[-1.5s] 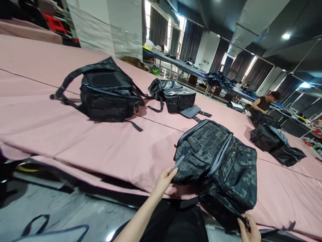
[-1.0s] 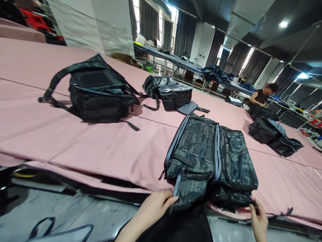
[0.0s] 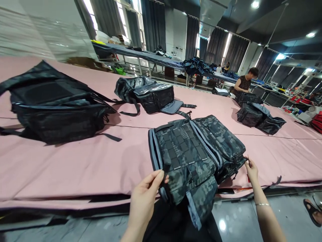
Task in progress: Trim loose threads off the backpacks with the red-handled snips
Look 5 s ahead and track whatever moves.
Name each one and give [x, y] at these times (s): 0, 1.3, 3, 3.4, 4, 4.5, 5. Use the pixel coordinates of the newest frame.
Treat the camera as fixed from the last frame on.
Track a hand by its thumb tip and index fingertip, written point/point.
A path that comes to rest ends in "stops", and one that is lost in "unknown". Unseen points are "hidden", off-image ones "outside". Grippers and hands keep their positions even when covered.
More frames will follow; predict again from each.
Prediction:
dark camouflage backpack: [196, 156] [195, 152] [197, 155] [197, 154] [198, 154] [205, 160] [222, 171]
red-handled thread snips: [249, 165] [197, 180] [210, 196] [207, 192] [217, 191] [235, 184] [232, 177]
left hand: [164, 173]/[164, 172] [177, 182]/[178, 181] [184, 185]/[182, 192] [185, 185]/[184, 193] [188, 175]/[188, 169] [181, 185]/[180, 184] [183, 177]/[182, 169]
right hand: [246, 162]/[246, 158] [191, 182]/[190, 179] [207, 182]/[205, 180] [202, 193]/[202, 188] [211, 189]/[212, 188] [229, 178]/[229, 174] [225, 168]/[224, 167]

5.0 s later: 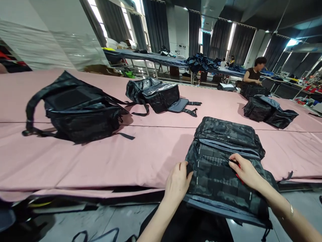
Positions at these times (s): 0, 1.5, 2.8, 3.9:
red-handled thread snips: [236, 171] [217, 193] [213, 199] [212, 200]
left hand: [189, 171]/[188, 163] [174, 194]/[175, 193] [174, 196]/[176, 193] [176, 200]/[179, 200]
right hand: [230, 162]/[229, 162] [200, 185]/[201, 185] [198, 201]/[200, 200] [195, 201]/[198, 201]

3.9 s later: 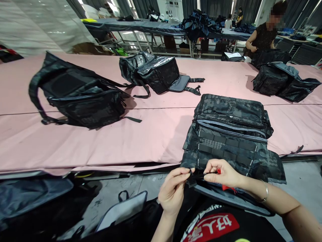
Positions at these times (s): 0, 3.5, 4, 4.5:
dark camouflage backpack: [230, 145] [218, 146] [218, 144] [225, 148]
red-handled thread snips: [221, 178] [256, 139] [255, 134] hidden
right hand: [204, 180]/[207, 178] [255, 139]/[250, 137] [253, 133]/[249, 132] [245, 138]/[238, 129]

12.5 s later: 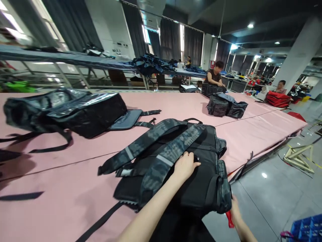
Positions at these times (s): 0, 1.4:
dark camouflage backpack: [176, 167] [175, 186]
red-handled thread snips: [229, 216] [232, 172]
right hand: [229, 189]/[224, 193] [225, 165]/[225, 161]

